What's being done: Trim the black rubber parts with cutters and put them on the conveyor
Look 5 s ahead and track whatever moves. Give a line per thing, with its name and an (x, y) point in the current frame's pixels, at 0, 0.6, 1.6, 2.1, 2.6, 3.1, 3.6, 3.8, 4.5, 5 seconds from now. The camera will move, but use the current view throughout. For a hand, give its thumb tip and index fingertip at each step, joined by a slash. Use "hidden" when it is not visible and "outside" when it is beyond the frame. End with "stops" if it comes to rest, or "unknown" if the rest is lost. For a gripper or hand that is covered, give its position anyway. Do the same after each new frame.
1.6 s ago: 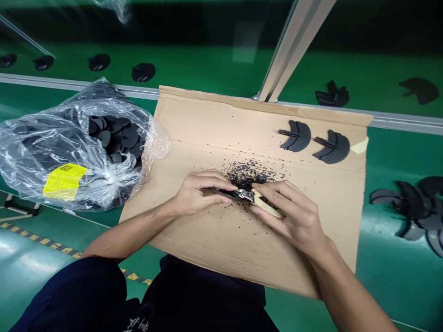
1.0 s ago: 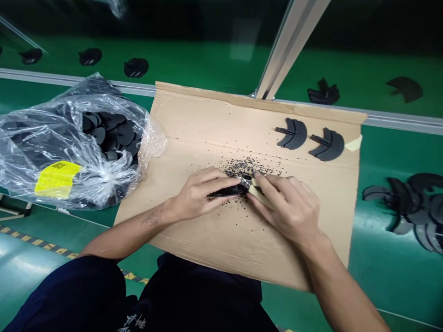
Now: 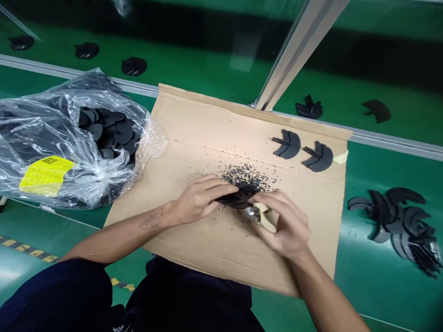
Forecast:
cream-handled cutters: (262, 215) (257, 201) (258, 206) (256, 209) (260, 198) (302, 199) (303, 207) stops
round black rubber part: (234, 199) (229, 197) (231, 207) (230, 213) (231, 207) (221, 156) (213, 78) (190, 73) stops
curved black rubber piece with stem: (309, 109) (309, 109) (309, 109) (309, 109) (309, 109) (309, 109) (309, 109) (309, 109) (274, 58) (238, 203)
left hand: (224, 193)/(240, 190) (227, 195)/(235, 189) (229, 202)/(239, 198) (228, 208)/(236, 201) (230, 209)/(243, 196) (204, 143)/(228, 144) (232, 83)/(225, 80) (279, 84)/(275, 82) (244, 73)/(238, 81) (152, 134)/(158, 141)
right hand: (250, 211)/(252, 197) (255, 198)/(252, 187) (252, 202)/(247, 189) (253, 201)/(246, 188) (257, 196)/(254, 186) (299, 206)/(301, 189) (276, 211)/(272, 196) (259, 201)/(253, 195) (275, 190)/(282, 169) (244, 207)/(229, 192)

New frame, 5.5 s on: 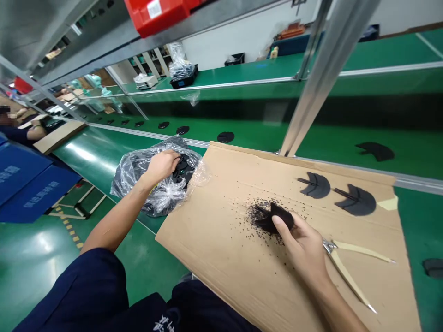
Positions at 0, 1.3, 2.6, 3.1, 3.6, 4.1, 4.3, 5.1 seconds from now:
curved black rubber piece with stem: (277, 219) (280, 217) (273, 222) (273, 226) (262, 231) (259, 230) stops
black rubber disc: (180, 165) (266, 217) (258, 219) (260, 222) (255, 227) stops
left hand: (181, 157)/(181, 159) (252, 224)/(273, 219) (258, 220)/(266, 205) (262, 222)/(264, 210) (261, 233)/(269, 219) (260, 233)/(268, 219) (259, 234)/(270, 220) (261, 235)/(269, 225)
right hand: (274, 215)/(269, 212) (271, 218)/(274, 215) (262, 221)/(270, 227) (263, 224)/(268, 226) (266, 233)/(259, 227) (263, 234)/(255, 225) stops

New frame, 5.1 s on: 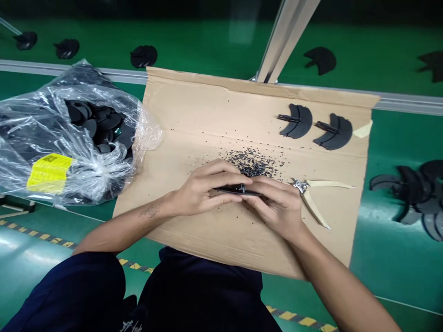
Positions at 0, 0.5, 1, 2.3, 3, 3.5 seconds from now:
cream-handled cutters: (309, 191) (307, 188) (264, 178) (261, 182) (264, 206) (265, 185)
curved black rubber piece with stem: (237, 190) (226, 169) (228, 173) (232, 182) (239, 186) (238, 188)
black rubber disc: (231, 190) (223, 170) (223, 172) (228, 183) (235, 186) (234, 189)
left hand: (241, 198)/(250, 183) (230, 163)/(235, 157) (234, 177)/(239, 166) (232, 182)/(248, 172) (231, 182)/(244, 176) (232, 185)/(247, 178)
right hand: (239, 192)/(235, 188) (301, 199)/(303, 177) (252, 179)/(250, 168) (255, 183)/(256, 169) (254, 198)/(253, 181) (260, 184)/(255, 171)

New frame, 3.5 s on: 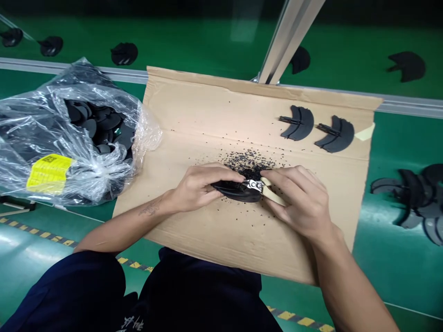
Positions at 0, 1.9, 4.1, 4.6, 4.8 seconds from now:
cream-handled cutters: (266, 188) (308, 181) hidden hidden hidden
curved black rubber piece with stem: (238, 191) (196, 48) (142, 48) stops
black rubber disc: (235, 192) (193, 49) (139, 49) stops
black rubber disc: hidden hidden (121, 112) (99, 89) (169, 126)
left hand: (233, 188)/(247, 182) (203, 68)/(207, 51) (121, 119)/(114, 106) (87, 91)/(91, 73) (159, 127)/(163, 104)
right hand: (261, 187)/(256, 174) (293, 174)/(292, 173) unknown

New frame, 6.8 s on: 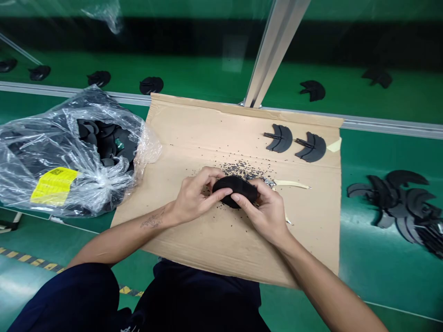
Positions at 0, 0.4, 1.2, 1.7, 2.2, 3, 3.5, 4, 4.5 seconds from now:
curved black rubber piece with stem: (242, 191) (243, 190) (233, 194) (230, 200) (228, 201) (228, 201) (221, 211) (231, 197) (223, 188)
black rubber disc: (226, 190) (227, 189) (222, 193) (218, 198) (218, 199) (221, 200) (214, 213) (224, 197) (217, 188)
left hand: (231, 188)/(225, 177) (230, 190)/(226, 177) (233, 200)/(234, 185) (234, 209)/(236, 188) (234, 209)/(239, 190) (235, 208)/(238, 196) (229, 206)/(229, 204) (226, 215)/(241, 195) (225, 192)/(234, 181)
right hand: (231, 191)/(240, 192) (231, 191)/(238, 191) (236, 195)/(229, 192) (231, 201)/(229, 202) (231, 202)/(226, 199) (231, 203)/(226, 201) (228, 210)/(227, 201) (236, 201)/(235, 199) (280, 204)/(285, 178)

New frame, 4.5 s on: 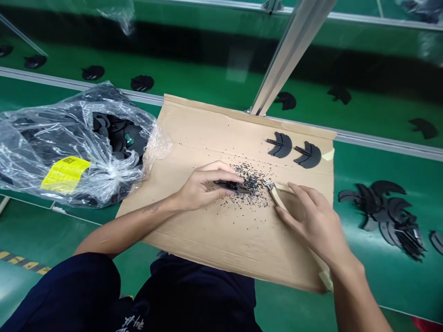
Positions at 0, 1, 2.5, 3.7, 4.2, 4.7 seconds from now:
cream-handled cutters: (278, 192) (257, 188) (259, 198) (260, 195) stops
curved black rubber piece with stem: (233, 186) (234, 185) (235, 192) stops
black rubber disc: (228, 185) (230, 184) (231, 192) (235, 196) (235, 195) (234, 192)
left hand: (235, 190)/(244, 180) (232, 187)/(242, 179) (236, 197)/(235, 188) (232, 192)/(245, 185) stops
right hand: (280, 205)/(285, 182) (250, 198)/(252, 174) (250, 199)/(250, 188) (258, 190)/(253, 178) (257, 190)/(253, 178) (260, 190)/(254, 184)

